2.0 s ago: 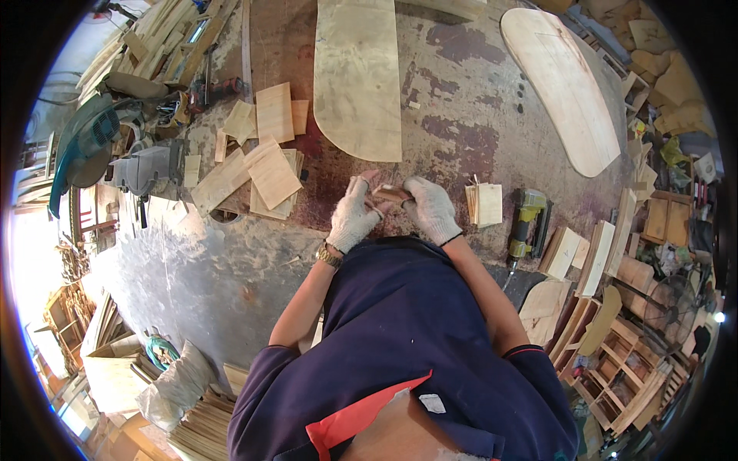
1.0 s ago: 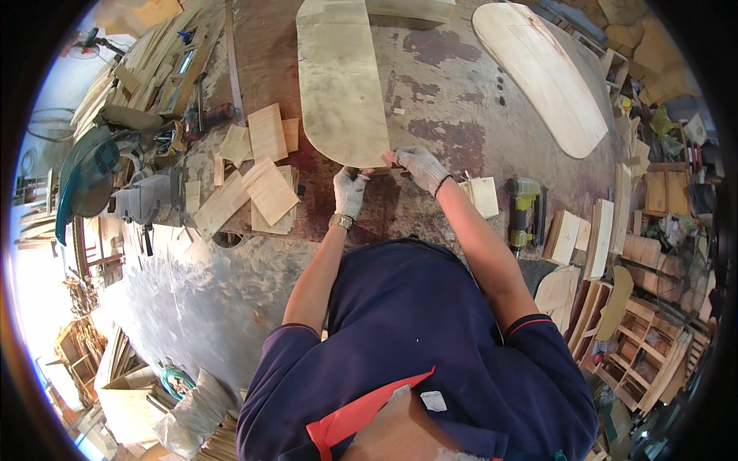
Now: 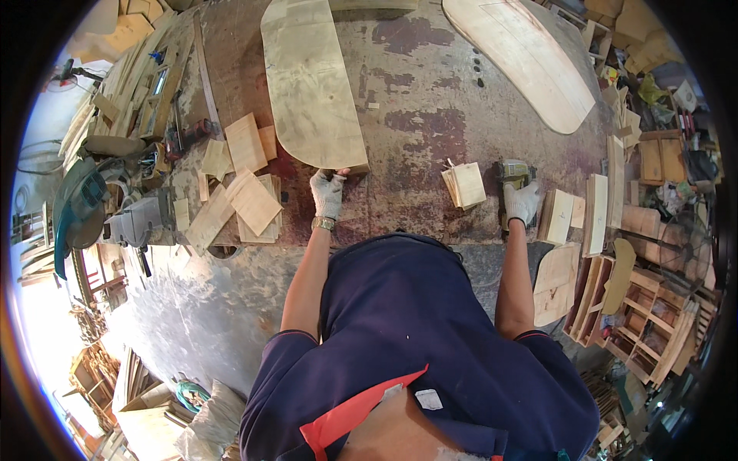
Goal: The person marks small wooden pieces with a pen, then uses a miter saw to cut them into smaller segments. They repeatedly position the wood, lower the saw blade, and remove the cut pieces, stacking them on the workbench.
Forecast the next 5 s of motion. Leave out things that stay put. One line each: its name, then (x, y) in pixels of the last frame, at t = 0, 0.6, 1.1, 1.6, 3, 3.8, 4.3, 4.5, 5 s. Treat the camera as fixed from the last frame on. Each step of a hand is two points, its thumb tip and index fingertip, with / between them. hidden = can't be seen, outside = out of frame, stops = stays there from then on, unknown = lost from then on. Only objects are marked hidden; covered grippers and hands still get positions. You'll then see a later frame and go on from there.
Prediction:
yellow-green pneumatic nail gun: (513, 190) (506, 180) (427, 171) (419, 171) (390, 172) (418, 173) (521, 185) (530, 168) (517, 170)
left hand: (342, 169)/(339, 162) (349, 169)/(348, 163) (353, 166)/(348, 162) (349, 167)/(347, 162) (359, 168)/(357, 163) (348, 176)/(346, 160) (337, 230)/(330, 236) (341, 269)/(337, 274) (389, 333)/(389, 334)
right hand: (509, 186)/(534, 181) (506, 178)/(512, 169) (433, 174)/(437, 149) (425, 177)/(428, 150) (400, 174)/(411, 149) (427, 174)/(431, 150) (517, 187)/(525, 179) (524, 179)/(539, 157) (500, 170)/(518, 147)

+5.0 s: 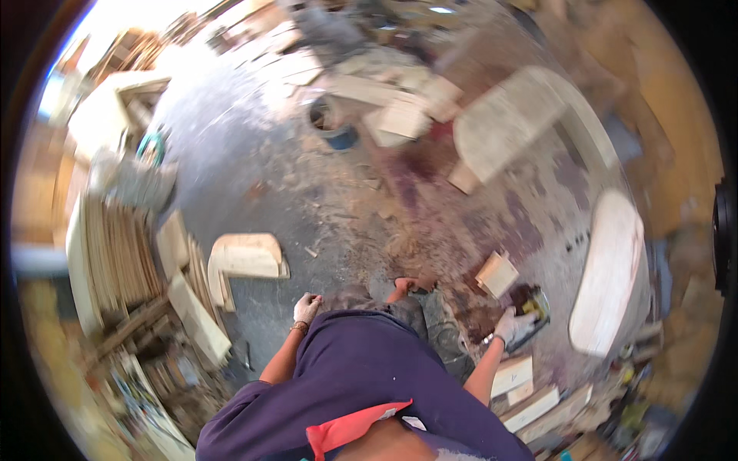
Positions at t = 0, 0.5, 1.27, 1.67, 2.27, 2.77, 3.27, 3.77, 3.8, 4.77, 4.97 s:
silver strip of nails: hidden hidden hidden hidden hidden hidden hidden (156, 396) (156, 394) (251, 405) (267, 390)
silver strip of nails: hidden hidden hidden hidden hidden hidden hidden (152, 398) (151, 397) (249, 413) (262, 396)
left hand: (320, 296)/(316, 298) (300, 382)/(308, 383) (322, 395)/(332, 394) (246, 422)/(251, 420) (170, 425)/(172, 426) (160, 417)/(159, 417) (162, 420)/(160, 420) (158, 402)/(157, 402) (158, 400)/(158, 400) (246, 404)/(248, 402) (262, 389)/(263, 386)
right hand: (515, 307)/(541, 308) (345, 270)/(346, 244) (286, 300)/(283, 287) (207, 327)/(211, 326) (214, 345)/(217, 339) (202, 372)/(207, 368) (228, 417)/(236, 416) (259, 435)/(268, 435) (261, 433)/(269, 433) (253, 415)/(262, 409) (269, 400)/(276, 394)

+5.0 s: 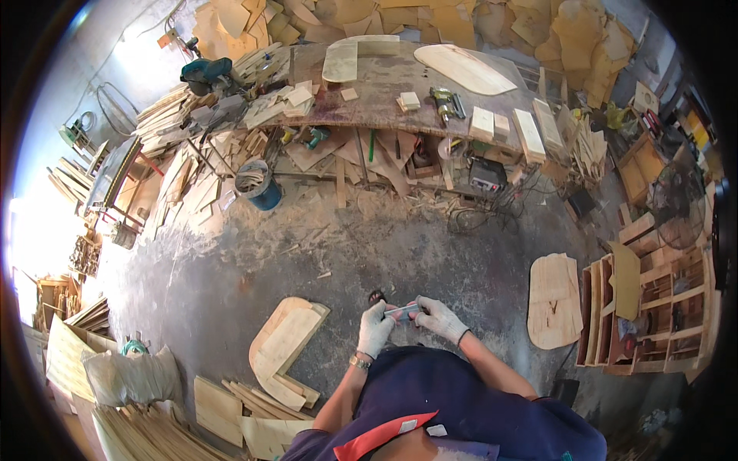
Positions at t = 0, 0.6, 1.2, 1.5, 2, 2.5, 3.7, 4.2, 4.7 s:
yellow-green pneumatic nail gun: (446, 105) (446, 105) (446, 105) (447, 103) (449, 82) (443, 65) (446, 33) (446, 48) (439, 52)
silver strip of nails: (400, 311) (389, 200) (375, 115) (370, 115) (395, 91) hidden (421, 37) (435, 43) hidden
silver strip of nails: (402, 309) (394, 179) (424, 97) (425, 88) stops
left hand: (396, 312)/(394, 313) (381, 194)/(379, 190) (373, 115)/(373, 118) (372, 116)/(372, 117) (399, 90)/(399, 96) (414, 74)/(423, 88) (415, 37)/(418, 36) (430, 46)/(432, 41) (429, 64)/(425, 61)
right hand: (414, 316)/(412, 309) (406, 177)/(401, 182) (428, 95)/(427, 100) (441, 111)/(449, 112) (445, 95)/(454, 101) (451, 84)/(445, 86) (454, 51)/(451, 52) (462, 66)/(453, 69) (455, 80)/(448, 78)

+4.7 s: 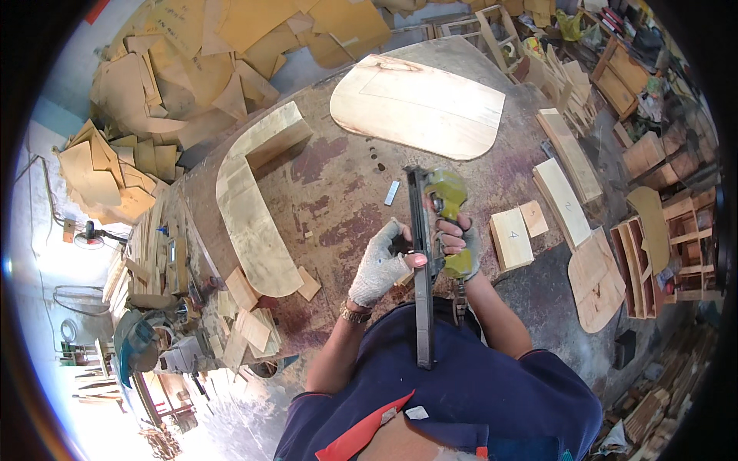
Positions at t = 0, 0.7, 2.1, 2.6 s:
yellow-green pneumatic nail gun: (438, 228) (396, 270) (394, 278) (390, 279)
left hand: (425, 256)/(409, 241) (374, 272)/(350, 254) (359, 260)/(366, 270) (357, 260)/(363, 272)
right hand: (460, 212)/(450, 222) (412, 253)/(418, 267) (407, 309)/(423, 306) (404, 315)/(416, 308)

